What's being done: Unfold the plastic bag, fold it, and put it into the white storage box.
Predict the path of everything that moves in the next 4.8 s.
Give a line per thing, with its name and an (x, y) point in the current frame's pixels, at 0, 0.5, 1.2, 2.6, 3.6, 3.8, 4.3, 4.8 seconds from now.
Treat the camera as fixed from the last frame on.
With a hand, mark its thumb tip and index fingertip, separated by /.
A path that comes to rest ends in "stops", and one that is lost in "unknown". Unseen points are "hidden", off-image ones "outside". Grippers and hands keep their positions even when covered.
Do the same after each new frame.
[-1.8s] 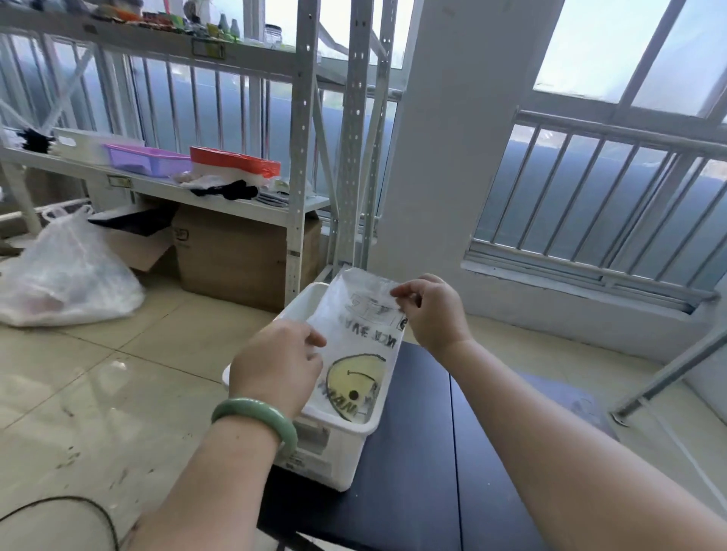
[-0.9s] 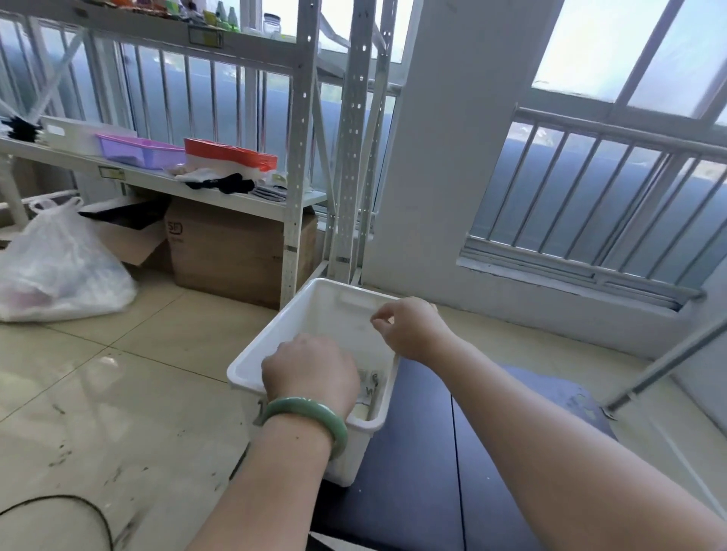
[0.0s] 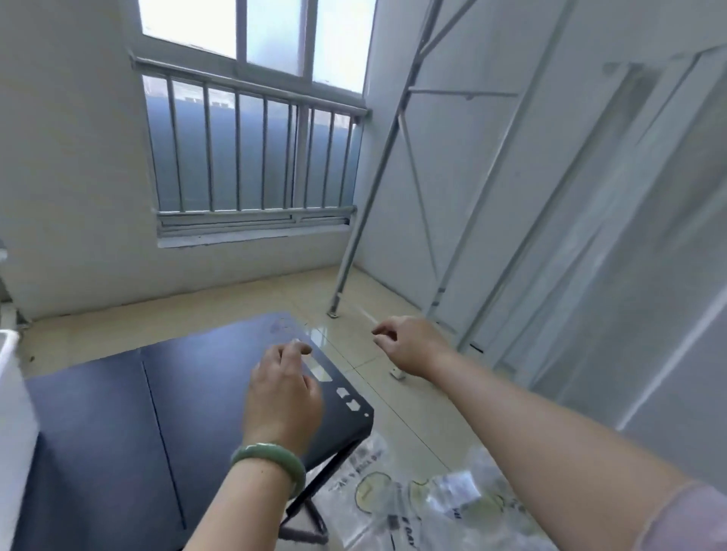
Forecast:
translucent smiley-face plastic bag: (460, 536) (460, 536) outside (472, 324) (105, 291) (124, 301) (160, 322) (192, 300)
left hand: (303, 369)/(306, 340) (431, 460)/(436, 434) (451, 543)/(432, 515) (398, 326)/(407, 310) outside outside (52, 317)/(65, 233) outside
right hand: (376, 333)/(372, 331) (468, 418)/(463, 417) outside/(510, 509) (520, 364)/(494, 341) (254, 150)/(254, 157) (275, 165)/(273, 170) (303, 193)/(312, 201) (342, 202)/(350, 219)

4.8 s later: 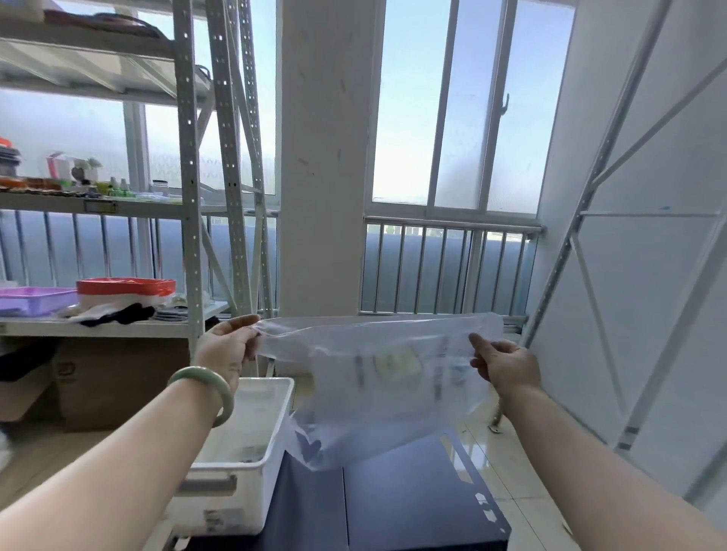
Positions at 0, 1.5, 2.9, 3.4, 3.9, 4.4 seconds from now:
translucent smiley-face plastic bag: (381, 377) (385, 405) (364, 446) (342, 382) (322, 376) (338, 367)
left hand: (256, 330)/(259, 316) (220, 323)/(222, 323) (398, 334)/(389, 336) (315, 263)/(311, 276) (260, 280)/(259, 291) (253, 280)/(254, 285)
right hand: (470, 332)/(476, 344) (479, 316)/(475, 330) (383, 329)/(389, 314) (431, 362)/(433, 368) (469, 347)/(473, 351) (425, 356)/(434, 318)

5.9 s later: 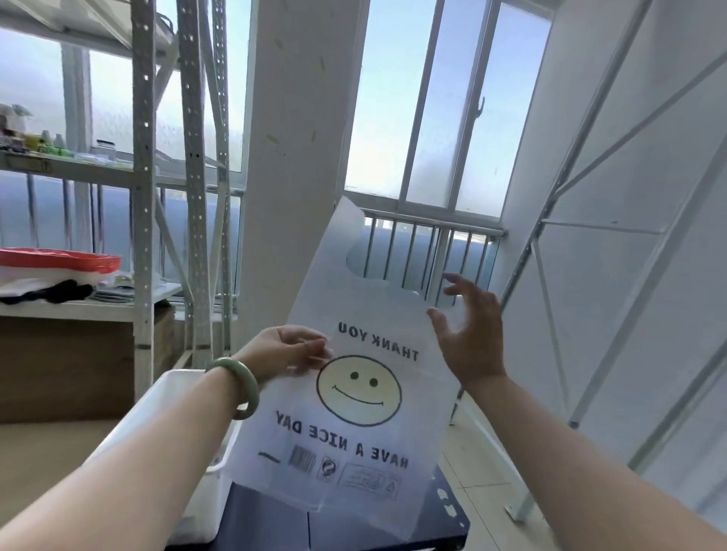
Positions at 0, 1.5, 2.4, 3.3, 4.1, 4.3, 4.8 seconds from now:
translucent smiley-face plastic bag: (354, 384) (356, 448) (349, 464) stops
left hand: (322, 347)/(326, 344) (290, 447)/(301, 443) (349, 483)/(331, 457) (337, 484)/(335, 458) (308, 485)/(293, 452) (310, 491)/(291, 450) (304, 466)/(291, 442)
right hand: (429, 309)/(445, 276) (413, 440)/(409, 435) (354, 479)/(360, 453) (382, 466)/(388, 443) (394, 475)/(401, 451) (394, 482)/(407, 446) (401, 475)/(398, 445)

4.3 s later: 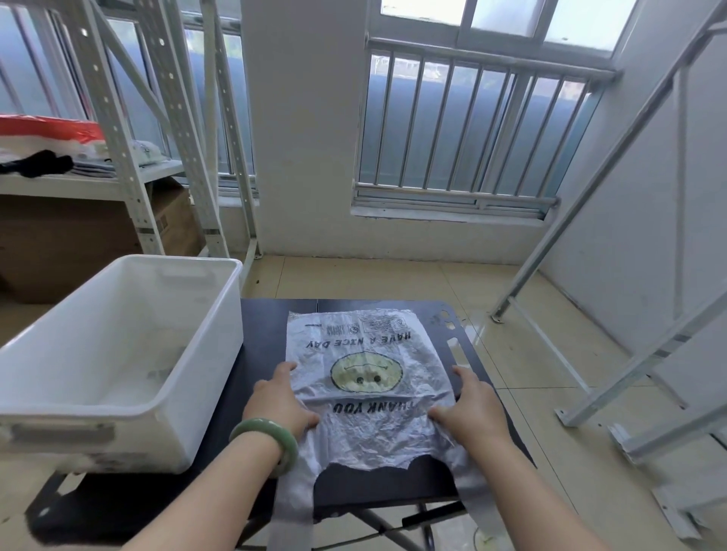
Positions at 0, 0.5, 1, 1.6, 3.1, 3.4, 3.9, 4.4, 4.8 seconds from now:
translucent smiley-face plastic bag: (368, 389) (371, 385) (374, 380) (379, 363) (381, 391) (358, 384) (368, 371) (367, 385) (375, 374)
left hand: (317, 413)/(294, 361) (309, 383)/(293, 351) (323, 378)/(322, 357) (318, 352)/(313, 348) (370, 391)/(366, 358) (383, 448)/(401, 422) (365, 419)/(366, 381) (372, 434)/(365, 385) (353, 417)/(381, 411)
right hand: (430, 408)/(452, 363) (441, 400)/(439, 361) (442, 388)/(442, 368) (449, 366)/(453, 357) (425, 399)/(437, 376) (422, 403)/(423, 407) (366, 410)/(369, 372) (420, 392)/(436, 367) (438, 396)/(453, 376)

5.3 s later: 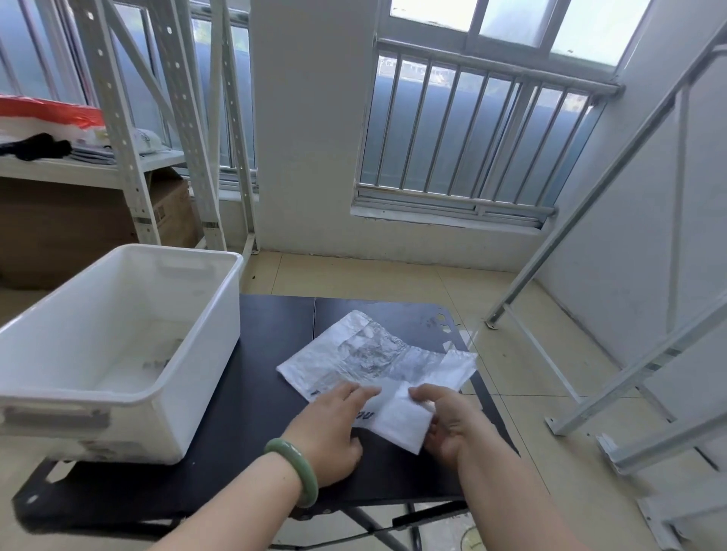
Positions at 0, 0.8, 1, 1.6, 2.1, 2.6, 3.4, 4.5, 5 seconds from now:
translucent smiley-face plastic bag: (377, 375) (359, 388) (352, 387) (364, 394) (364, 394) (356, 404) (369, 360) (105, 249) (86, 309)
left hand: (355, 426)/(380, 380) (321, 390)/(310, 351) (307, 390)/(302, 341) (344, 414)/(351, 377) (348, 423)/(343, 376) (315, 401)/(297, 363) (316, 360)/(320, 348) (93, 291)/(98, 272) (72, 318)/(80, 344)
right hand: (404, 397)/(406, 402) (390, 377)/(394, 357) (367, 387)/(371, 356) (348, 405)/(342, 361) (371, 396)/(388, 365) (384, 397)/(403, 367) (416, 380)/(435, 356) (294, 217)/(276, 214) (200, 246)/(201, 272)

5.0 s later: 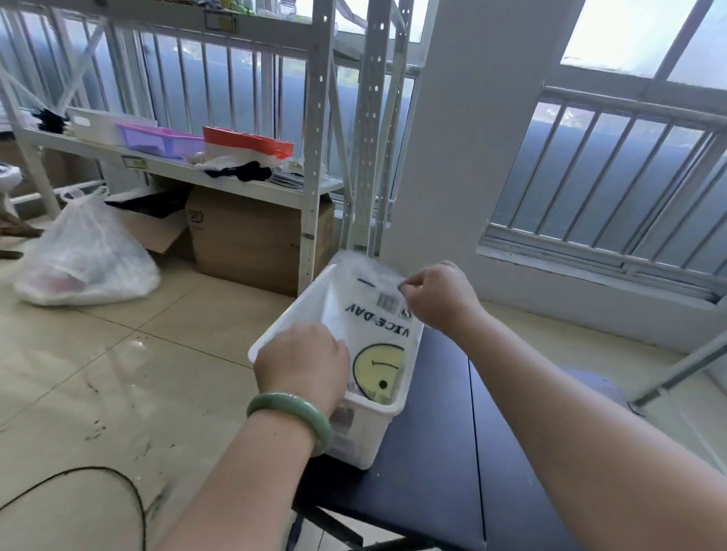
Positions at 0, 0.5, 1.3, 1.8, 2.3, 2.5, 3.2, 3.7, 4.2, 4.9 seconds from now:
translucent smiley-face plastic bag: (373, 329) (370, 363) (363, 375) stops
left hand: (332, 328)/(326, 348) (336, 337)/(320, 355) (550, 354)/(553, 326) outside outside outside outside outside outside outside
right hand: (412, 280)/(406, 303) (387, 312)/(402, 329) (572, 353)/(553, 325) outside outside outside outside outside outside outside

